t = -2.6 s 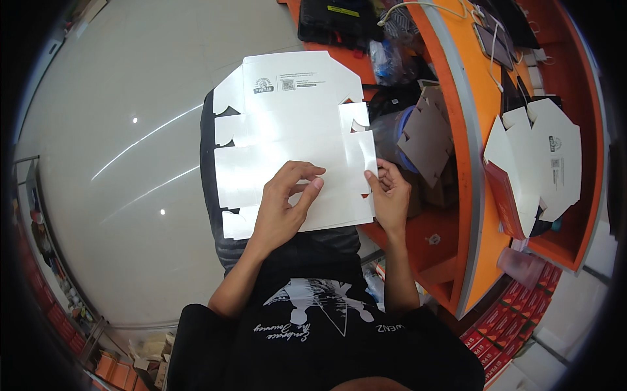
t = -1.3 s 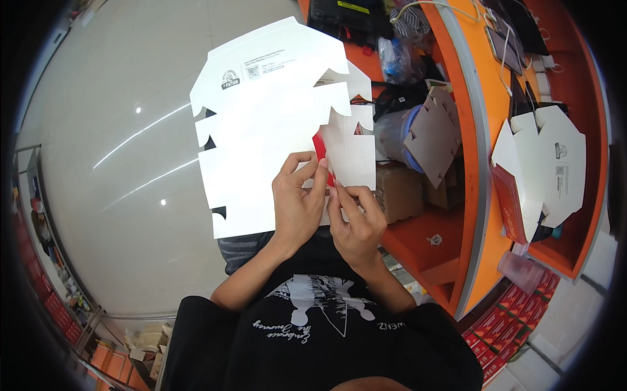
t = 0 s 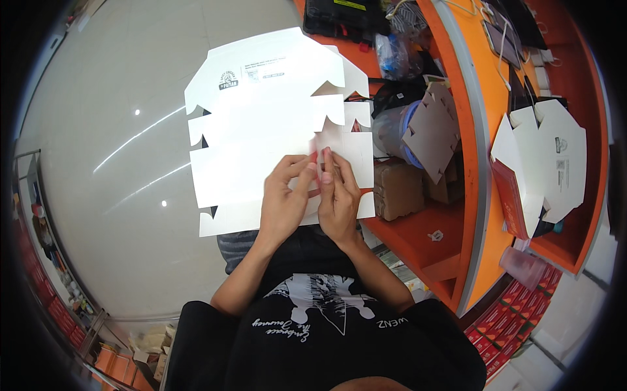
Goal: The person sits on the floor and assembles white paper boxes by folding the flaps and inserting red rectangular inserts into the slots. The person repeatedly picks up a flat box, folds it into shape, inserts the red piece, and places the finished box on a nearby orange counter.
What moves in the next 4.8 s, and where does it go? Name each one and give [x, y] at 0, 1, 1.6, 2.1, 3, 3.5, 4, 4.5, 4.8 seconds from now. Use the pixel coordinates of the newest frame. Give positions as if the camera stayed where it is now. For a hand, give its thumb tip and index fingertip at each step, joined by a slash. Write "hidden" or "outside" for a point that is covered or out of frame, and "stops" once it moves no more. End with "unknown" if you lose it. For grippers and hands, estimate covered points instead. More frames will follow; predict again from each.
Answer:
white and red paper box: [263, 132] [271, 145] [272, 142] [315, 118] [521, 153] [539, 156] stops
white and red paper box: [353, 147] [353, 147] [353, 147] [353, 147] [353, 147] [293, 138] [296, 138] [256, 126] [228, 127]
left hand: [315, 167]/[320, 157] [333, 187]/[328, 160] [322, 190]/[321, 164] [341, 296]/[332, 239] [341, 254]/[340, 211] [322, 221]/[323, 195] [339, 184]/[339, 173] [288, 134]/[305, 134] [291, 146]/[303, 156]
right hand: [324, 172]/[324, 151] [331, 142]/[333, 140] [319, 159]/[323, 157] [402, 107]/[407, 98] [516, 200]/[535, 191] [364, 172]/[380, 155] [374, 165]/[380, 147] [351, 198]/[365, 171] [319, 194]/[321, 183]

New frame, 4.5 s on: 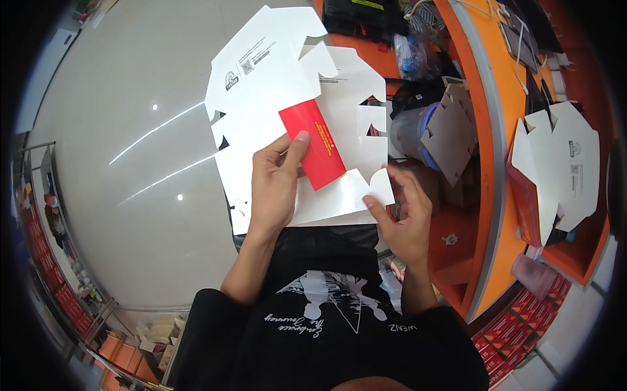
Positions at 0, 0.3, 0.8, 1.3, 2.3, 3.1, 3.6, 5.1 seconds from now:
white and red paper box: [269, 122] [247, 123] [281, 126] [278, 128] [300, 145] [304, 143] [411, 25] [553, 166]
white and red paper box: [348, 132] [348, 132] [348, 132] [348, 132] [348, 132] [348, 132] [348, 132] [307, 138]
left hand: [303, 131]/[320, 131] [306, 144]/[318, 154] [340, 139]/[346, 140] [338, 135]/[346, 138] [357, 184]/[357, 172] [354, 183]/[357, 170] [360, 331]/[391, 278] [343, 183]/[346, 163]
right hand: [365, 198]/[381, 170] [333, 192]/[335, 181] [347, 166]/[343, 157] [340, 167]/[345, 150] [370, 147]/[372, 139] [358, 170]/[359, 167] [503, 91]/[505, 90] [378, 172]/[385, 154]

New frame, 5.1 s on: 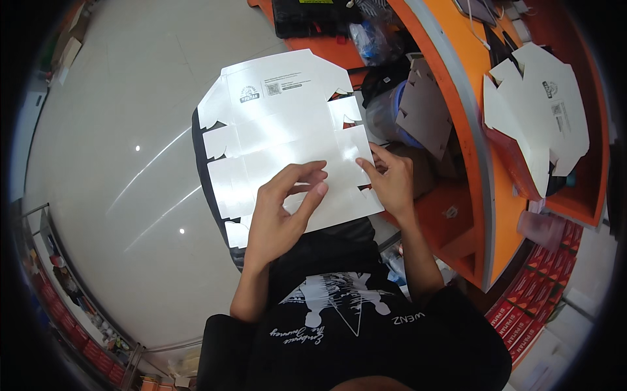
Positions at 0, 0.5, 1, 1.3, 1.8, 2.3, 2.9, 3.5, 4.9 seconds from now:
white and red paper box: [282, 147] [253, 137] [263, 145] [260, 147] [261, 149] [271, 161] [273, 164] [507, 39] [538, 117]
white and red paper box: hidden [331, 145] [331, 145] [331, 145] [331, 145] [331, 145] [331, 145] [331, 145] [282, 140]
left hand: [323, 183]/[322, 162] [285, 142]/[295, 140] [318, 154]/[322, 155] [326, 168]/[330, 161] [330, 182]/[325, 161] [339, 182]/[334, 158] [330, 183]/[330, 160] [296, 243]/[239, 189] [303, 199]/[302, 182]
right hand: [359, 164]/[362, 145] [344, 198]/[355, 155] [330, 187]/[333, 181] [334, 175]/[335, 164] [350, 149]/[338, 140] [340, 161]/[340, 153] [333, 172]/[334, 166] [571, 94]/[575, 94] [361, 168]/[377, 143]

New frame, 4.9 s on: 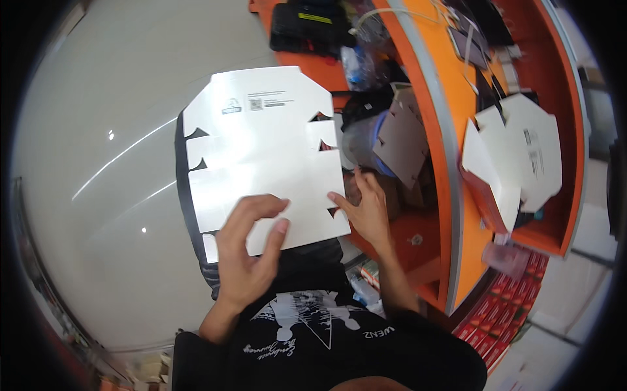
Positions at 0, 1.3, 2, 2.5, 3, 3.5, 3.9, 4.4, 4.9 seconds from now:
white and red paper box: [265, 161] [231, 174] [247, 178] [244, 185] [246, 185] [246, 182] [382, 68] [501, 145] [495, 152]
left hand: [281, 222]/[282, 205] [299, 187]/[303, 178] [324, 222]/[320, 194] [315, 213]/[311, 187] [313, 212]/[309, 188] [308, 209]/[299, 187] [335, 309]/[343, 287] [281, 261]/[277, 224] [295, 255]/[298, 222]
right hand: [334, 193]/[352, 171] [306, 213]/[307, 199] [342, 143]/[334, 140] [311, 190]/[310, 179] [310, 181]/[312, 177] [303, 200]/[306, 197] [464, 131]/[469, 118] [507, 185]/[515, 184] [492, 192]/[509, 183]

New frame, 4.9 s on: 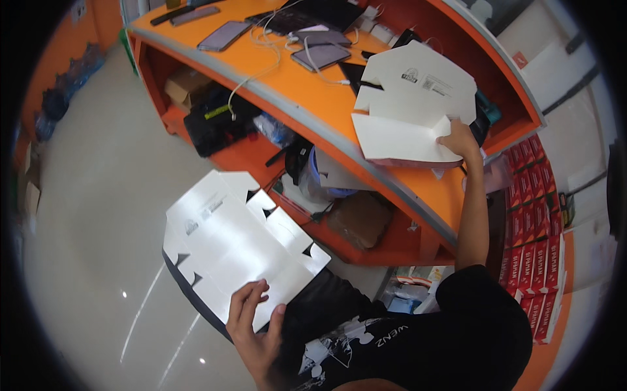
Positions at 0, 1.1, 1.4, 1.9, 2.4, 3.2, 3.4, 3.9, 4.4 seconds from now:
white and red paper box: [413, 109] [392, 122] stops
white and red paper box: [240, 244] [235, 251] [220, 260] [197, 272] [206, 272] [218, 276] [224, 270] [225, 267] [228, 263]
left hand: [284, 304]/[266, 281] [272, 282]/[265, 269] [269, 259]/[268, 247] [233, 254]/[247, 250] [246, 254]/[258, 253] [268, 265]/[269, 256] [282, 266]/[274, 255] [294, 267]/[275, 250] [294, 263]/[280, 246]
right hand: [440, 141]/[450, 120] [299, 238]/[295, 224] [291, 264]/[276, 246] [295, 270]/[290, 258] [283, 278]/[274, 271] [280, 246]/[278, 250] [259, 205]/[259, 206] [264, 220]/[266, 217] [269, 234]/[269, 232]

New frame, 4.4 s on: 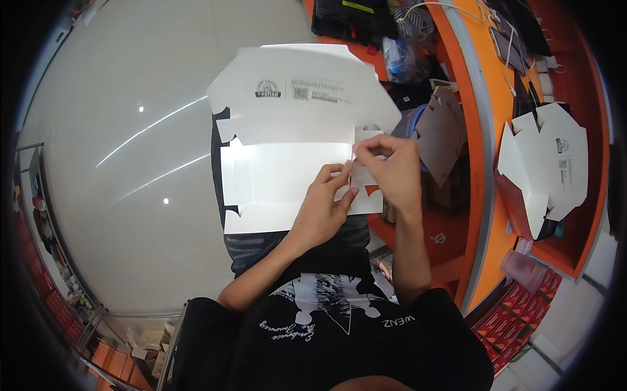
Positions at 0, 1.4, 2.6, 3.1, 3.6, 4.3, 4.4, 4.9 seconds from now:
white and red paper box: [294, 142] [522, 151] [542, 170] stops
white and red paper box: [356, 142] [356, 142] [314, 130] [314, 131] [290, 132] [286, 136] [286, 133] [277, 148]
left hand: [355, 191]/[354, 164] [364, 264]/[390, 220] [380, 235]/[388, 205] [362, 165]/[352, 150] [327, 136]/[338, 142] [337, 160]/[338, 169] [338, 158]/[339, 167] [350, 170]/[343, 149]
right hand: [359, 147]/[359, 145] [525, 196]/[542, 190] [355, 183]/[382, 155] [377, 174]/[387, 154] [370, 200]/[384, 174] [342, 187]/[344, 173] [343, 183]/[346, 168] [355, 181]/[345, 165]

